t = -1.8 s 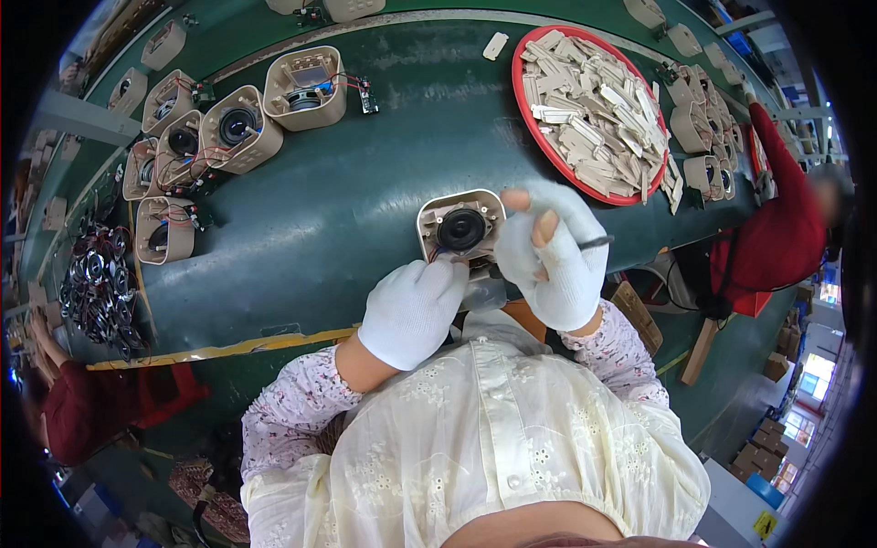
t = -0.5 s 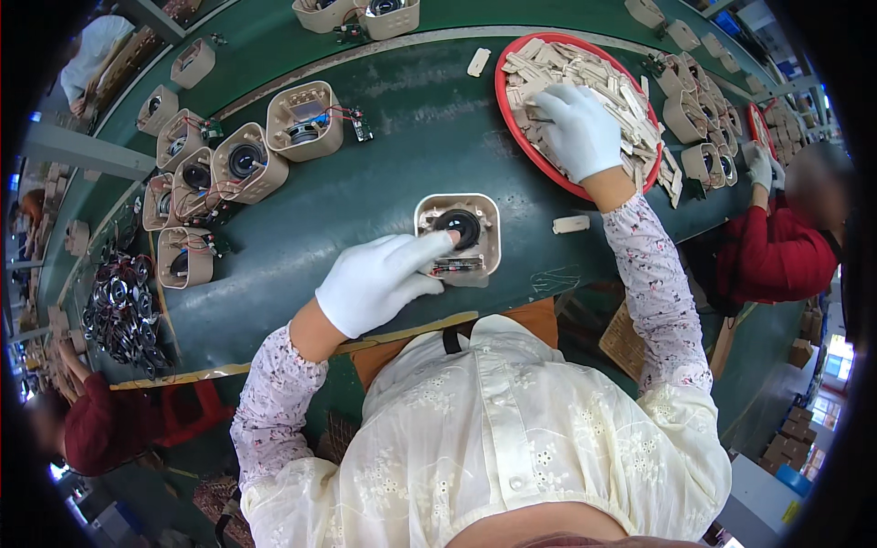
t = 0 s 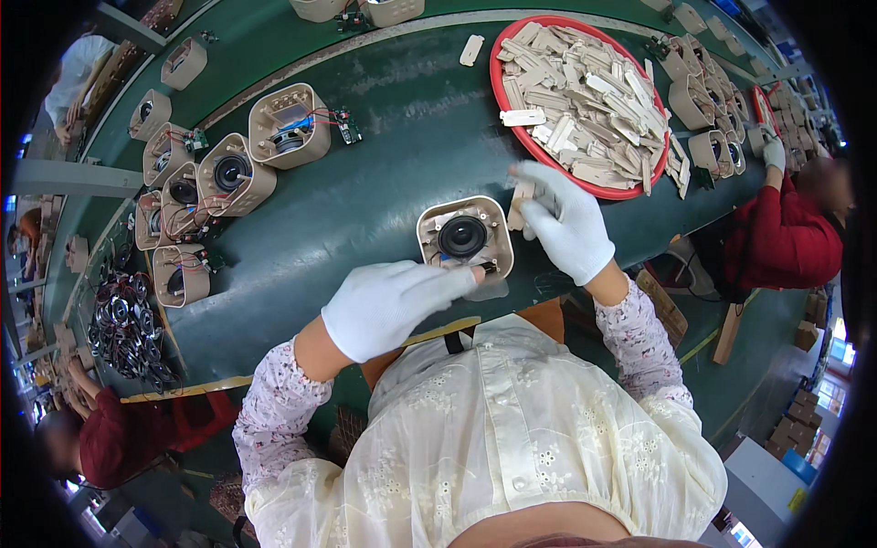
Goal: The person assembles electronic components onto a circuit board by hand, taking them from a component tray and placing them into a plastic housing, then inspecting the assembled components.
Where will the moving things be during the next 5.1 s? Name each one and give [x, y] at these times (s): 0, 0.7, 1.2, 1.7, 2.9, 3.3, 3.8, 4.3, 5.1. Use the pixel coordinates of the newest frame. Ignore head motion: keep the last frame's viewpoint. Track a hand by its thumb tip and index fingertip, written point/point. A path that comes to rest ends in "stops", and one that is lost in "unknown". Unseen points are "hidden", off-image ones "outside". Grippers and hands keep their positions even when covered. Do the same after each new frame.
beige speaker housing: [465, 240] [464, 239] [458, 239] [468, 237] outside stops
beige speaker housing: [318, 5] [318, 5] [318, 5] [318, 5] outside [463, 9] [524, 238] [506, 257] [473, 257]
flat beige plastic strip: [521, 204] [468, 278] [474, 273] hidden hidden hidden hidden hidden hidden
thin metal tweezers: [529, 163] [484, 273] [494, 273] hidden [473, 251] [524, 244] [507, 206] [507, 190] [533, 261]
left hand: [439, 304]/[471, 269] [446, 303]/[471, 237] [446, 297]/[473, 278] [443, 279]/[458, 259] outside [417, 59]/[412, 56] [408, 253]/[432, 219] [395, 234]/[426, 221] [465, 289]/[442, 280]
right hand: [523, 205]/[513, 171] [489, 270]/[488, 262] [486, 270]/[471, 252] [510, 295]/[495, 279] [471, 241]/[464, 228] [499, 219]/[498, 204] [489, 173]/[484, 155] [486, 181]/[478, 163] [507, 297]/[515, 256]

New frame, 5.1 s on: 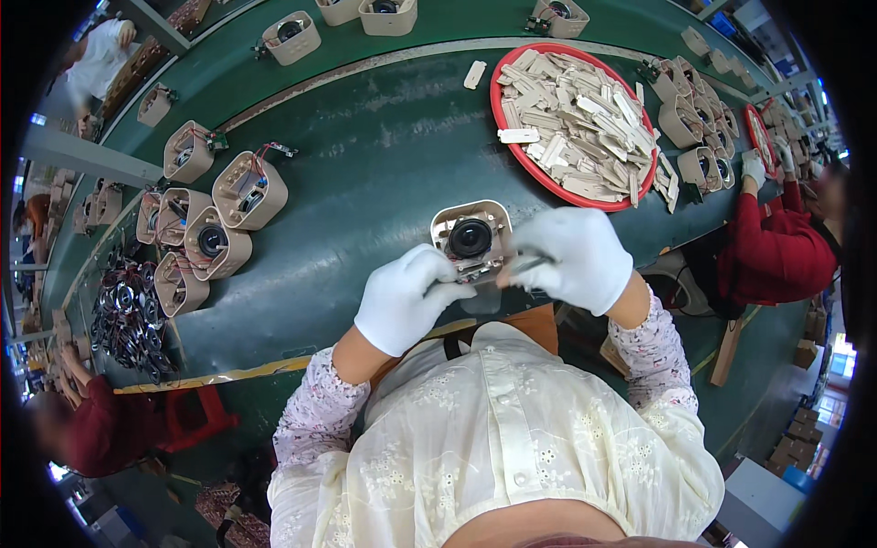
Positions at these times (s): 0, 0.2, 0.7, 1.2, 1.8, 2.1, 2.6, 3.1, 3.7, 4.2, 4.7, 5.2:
beige speaker housing: [471, 240] [473, 239] [484, 243] [475, 242] [470, 237] [473, 238] [477, 240] [413, 209] [429, 248] [427, 245] [431, 242] [436, 243]
flat beige plastic strip: [570, 232] [570, 232] [570, 232] [570, 232] [570, 232] [570, 232] [561, 235] [563, 254] [449, 282] [450, 277] [453, 277] [457, 273]
thin metal tweezers: [528, 263] [494, 303] [483, 290] [509, 280] [551, 262] [541, 278] hidden hidden hidden hidden hidden [550, 252]
left hand: [464, 291]/[443, 280] [467, 292]/[463, 270] [450, 290]/[471, 271] [446, 300]/[470, 272] [459, 300]/[475, 281] [459, 301]/[470, 280] [463, 297]/[467, 251] [349, 203]/[368, 182] [441, 307]/[434, 236] [437, 304]/[450, 284] [448, 301]/[454, 286] [438, 299]/[446, 284]
right hand: [503, 295]/[511, 259] [499, 291]/[497, 278] [501, 279]/[497, 274] [495, 281]/[492, 275] [509, 248]/[482, 255] [498, 262]/[479, 264] [554, 266]/[559, 232] [562, 266]/[556, 255] [471, 269]/[466, 263] [467, 272]/[453, 262] [464, 272]/[452, 261] [493, 291]/[475, 266]

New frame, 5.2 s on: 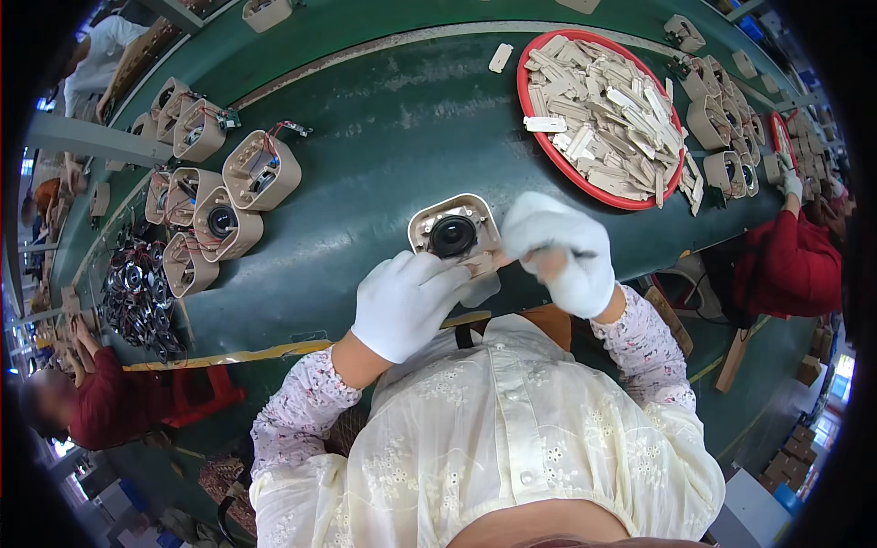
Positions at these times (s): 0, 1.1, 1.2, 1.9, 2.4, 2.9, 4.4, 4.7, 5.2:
beige speaker housing: [455, 236] outside stops
beige speaker housing: [371, 7] [371, 7] [371, 7] [497, 41] [530, 192] [469, 261] [359, 299] [381, 269] [363, 292]
thin metal tweezers: [573, 252] [491, 238] [499, 237] hidden hidden hidden [491, 242] [467, 264] [476, 302]
left hand: [454, 289]/[462, 275] outside outside [445, 126]/[446, 114] [433, 291]/[476, 284] [407, 283]/[416, 279] [415, 301]/[422, 288] [409, 303]/[399, 289] [431, 296]/[432, 274]
right hand: [512, 289]/[494, 260] [474, 224]/[467, 214] [479, 222]/[473, 211] [503, 205]/[499, 189] [500, 186]/[486, 164] [478, 192]/[453, 178] [471, 261]/[458, 240] [440, 266]/[435, 256] [471, 282]/[465, 275]

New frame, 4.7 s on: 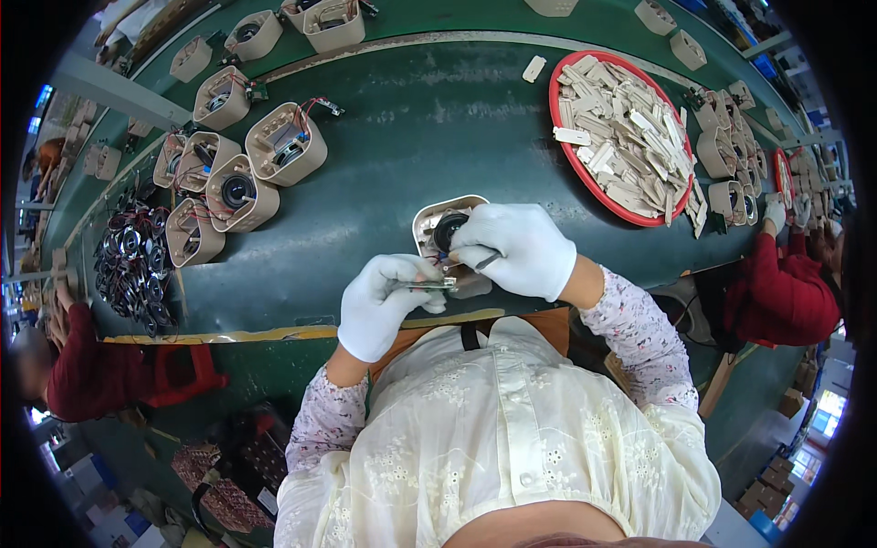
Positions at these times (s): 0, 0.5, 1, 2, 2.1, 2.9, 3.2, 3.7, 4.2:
beige speaker housing: [454, 236] [454, 244] [464, 246] [455, 235] [457, 235] [455, 228] [462, 230] [420, 178] [480, 220]
flat beige plastic strip: [571, 136] [571, 136] [571, 136] [571, 136] [571, 136] [571, 136] [571, 136] [568, 133] [530, 191]
thin metal tweezers: [486, 260] [492, 298] [487, 304] [507, 255] [498, 256] [536, 260] [523, 276] hidden hidden
left hand: [424, 295]/[417, 279] [449, 289]/[453, 267] [442, 289]/[458, 265] [455, 298]/[465, 274] [458, 299]/[466, 273] [450, 303]/[463, 281] [448, 300]/[459, 284] [363, 193]/[379, 190] [430, 271]/[444, 252]
right hand: [460, 260]/[455, 250] [489, 279]/[485, 271] [487, 279]/[486, 274] [573, 232]/[524, 230] [563, 232]/[516, 228] [483, 258]/[462, 258] [474, 270]/[455, 269] [575, 139]/[576, 124] [535, 196]/[540, 186]

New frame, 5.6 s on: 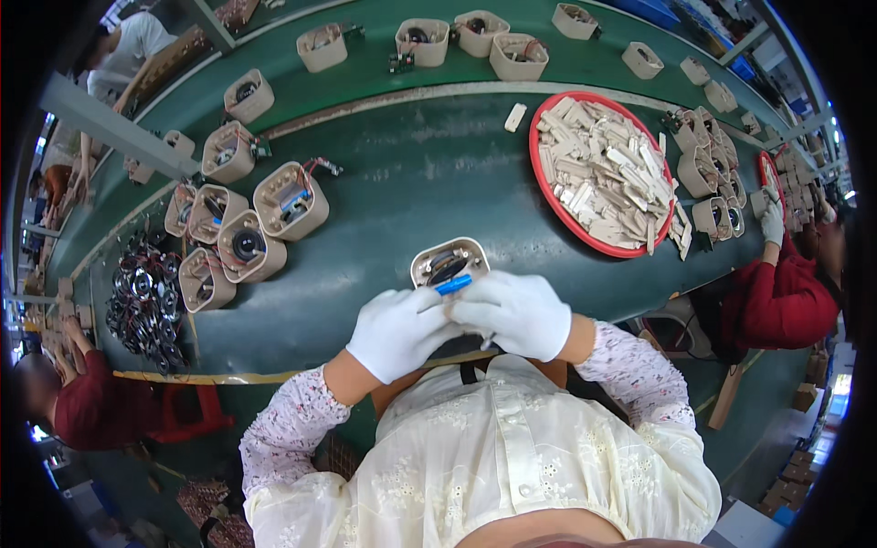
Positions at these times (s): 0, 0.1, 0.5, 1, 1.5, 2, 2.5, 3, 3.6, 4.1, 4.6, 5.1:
beige speaker housing: [451, 274] [454, 262] [428, 104] [476, 25] stops
beige speaker housing: [422, 41] [422, 41] [422, 41] [444, 36] [380, 90] [266, 196] stops
beige speaker housing: [480, 32] [480, 32] [480, 32] [480, 32] [453, 73] [343, 155] [471, 246] [470, 252] [480, 264] [484, 266] [493, 269] [481, 279]
thin metal tweezers: hidden hidden hidden [478, 281] [486, 277] [501, 252] [518, 225] [515, 255] [512, 325] [512, 317] [505, 313] [510, 308]
left hand: [448, 325]/[454, 312] [445, 324]/[452, 310] [414, 148]/[413, 137] [482, 47]/[484, 35] [425, 85]/[431, 78] [329, 181]/[332, 177] [432, 262]/[428, 230] [457, 311]/[483, 294] [439, 279]/[440, 270] [473, 311]/[473, 292] [466, 306]/[485, 277] [456, 324]/[476, 300]
right hand: [473, 330]/[454, 311] [476, 325]/[457, 312] [496, 240]/[489, 231] [472, 264]/[467, 255] [476, 262]/[475, 256] [500, 236]/[496, 225] [492, 204]/[488, 190] [503, 224]/[501, 210] [505, 304]/[499, 295] [512, 306]/[506, 296] [512, 302]/[506, 295] [502, 303]/[495, 302]

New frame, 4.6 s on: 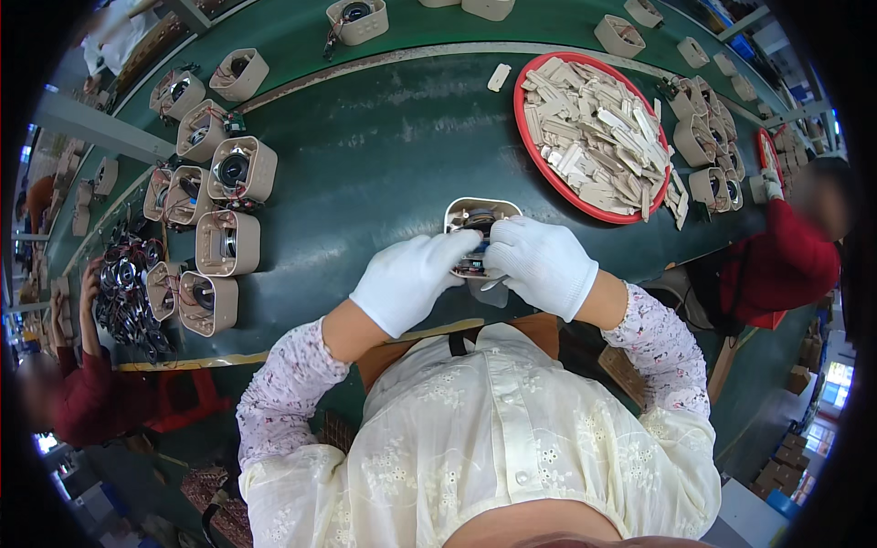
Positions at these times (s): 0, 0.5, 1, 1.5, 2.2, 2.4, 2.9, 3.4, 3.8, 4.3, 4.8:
beige speaker housing: [481, 237] [467, 244] [466, 240] [460, 242] [445, 234] [442, 235] [441, 232] [442, 237] [445, 164] outside outside
beige speaker housing: [238, 74] [238, 74] [238, 74] [238, 74] [238, 74] [238, 74] [238, 74] [238, 74] [238, 74] [368, 24] [492, 222]
flat beige plastic strip: [499, 77] [499, 77] [499, 77] [499, 77] [448, 158] [478, 189] [460, 269] hidden hidden hidden hidden
thin metal tweezers: [493, 284] [498, 279] [540, 274] hidden hidden hidden hidden hidden hidden hidden hidden
left hand: [452, 276]/[471, 246] [441, 296]/[462, 270] [454, 298]/[470, 273] [457, 294]/[466, 274] [461, 294]/[445, 236] [458, 296]/[446, 225] [452, 287]/[453, 241] [452, 292]/[455, 279] [446, 216]/[464, 194] [395, 39]/[392, 37] [418, 247]/[447, 225]
right hand: [501, 272]/[495, 265] [490, 273]/[483, 272] [495, 261]/[470, 262] [498, 102]/[493, 99] [459, 163]/[461, 145] [488, 205]/[484, 182] [471, 257]/[459, 248] [477, 302]/[458, 262] [495, 224]/[486, 208] [498, 188]/[494, 173] [487, 185]/[482, 166]

